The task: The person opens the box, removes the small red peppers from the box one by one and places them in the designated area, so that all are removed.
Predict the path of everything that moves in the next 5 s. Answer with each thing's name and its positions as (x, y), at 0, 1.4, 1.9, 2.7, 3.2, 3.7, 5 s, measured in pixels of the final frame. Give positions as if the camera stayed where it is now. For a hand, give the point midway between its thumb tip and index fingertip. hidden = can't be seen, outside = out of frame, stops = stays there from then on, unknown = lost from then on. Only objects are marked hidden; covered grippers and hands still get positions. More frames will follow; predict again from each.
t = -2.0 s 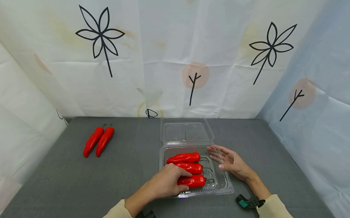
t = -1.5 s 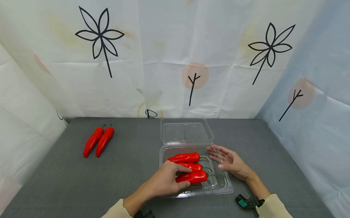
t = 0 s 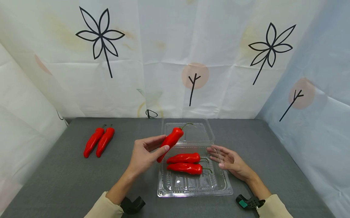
red pepper: (170, 142) (123, 136) (122, 138) (118, 139) stops
left hand: (165, 142) (121, 133) (120, 136) (114, 136) (113, 135) (122, 128) (175, 155)

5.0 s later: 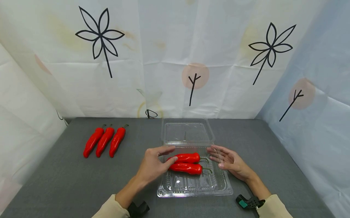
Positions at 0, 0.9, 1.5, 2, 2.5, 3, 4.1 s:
red pepper: (186, 168) (186, 168) (189, 169) (189, 171) (189, 173) (190, 174) (192, 166)
left hand: (175, 155) (187, 169) (189, 171) (190, 174) (191, 175) (192, 178) (192, 168)

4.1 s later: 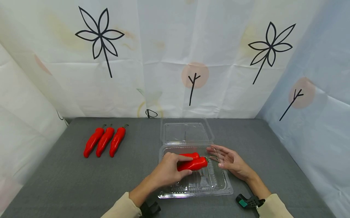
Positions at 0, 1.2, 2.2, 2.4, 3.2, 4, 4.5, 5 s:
red pepper: (191, 165) (171, 140) (138, 128) (135, 130) (128, 137) (128, 138) (129, 136) (128, 140)
left hand: (192, 167) (169, 141) (136, 127) (133, 128) (126, 134) (126, 135) (128, 132) (140, 130)

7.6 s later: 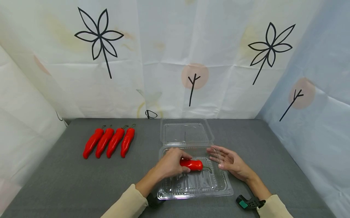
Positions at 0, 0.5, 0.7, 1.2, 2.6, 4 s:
red pepper: (187, 165) (189, 168) (189, 169) (188, 162) (152, 131) (138, 138)
left hand: (190, 166) (192, 170) (192, 171) (190, 164) (150, 129) (137, 136)

